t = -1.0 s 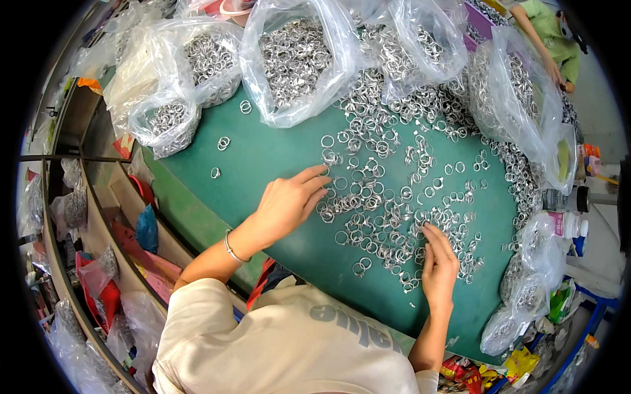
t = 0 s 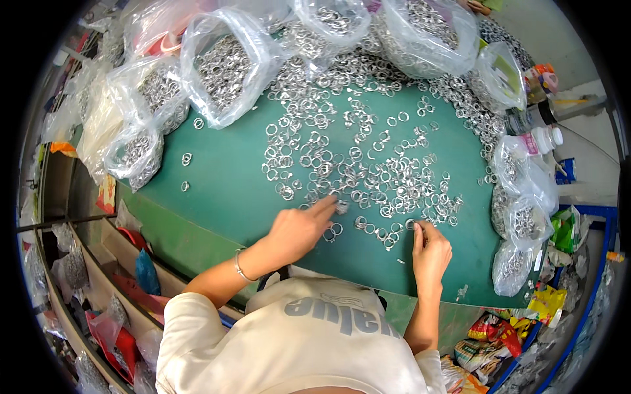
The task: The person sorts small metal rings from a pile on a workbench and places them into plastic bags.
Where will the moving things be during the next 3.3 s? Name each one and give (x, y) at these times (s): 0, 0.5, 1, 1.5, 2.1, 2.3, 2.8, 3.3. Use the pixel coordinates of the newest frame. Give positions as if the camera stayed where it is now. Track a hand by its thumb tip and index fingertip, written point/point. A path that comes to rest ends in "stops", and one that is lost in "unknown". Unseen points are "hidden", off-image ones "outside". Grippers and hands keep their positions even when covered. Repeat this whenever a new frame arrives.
handful of small silver metal rings: hidden (388, 214) (409, 232) (370, 232) (283, 198) (233, 125) hidden hidden
left hand: (326, 225)/(334, 205) (331, 221)/(335, 202) (359, 207)/(377, 210) (361, 208)/(377, 212) (278, 178)/(289, 169) (222, 109)/(232, 102) (337, 142)/(349, 125) (428, 122)/(435, 95)
right hand: (418, 226)/(420, 223) (383, 215)/(384, 200) (430, 208)/(412, 206) (398, 224)/(374, 217) (419, 212)/(407, 218) (414, 214)/(402, 220) (431, 222)/(432, 213) (476, 124)/(497, 125)

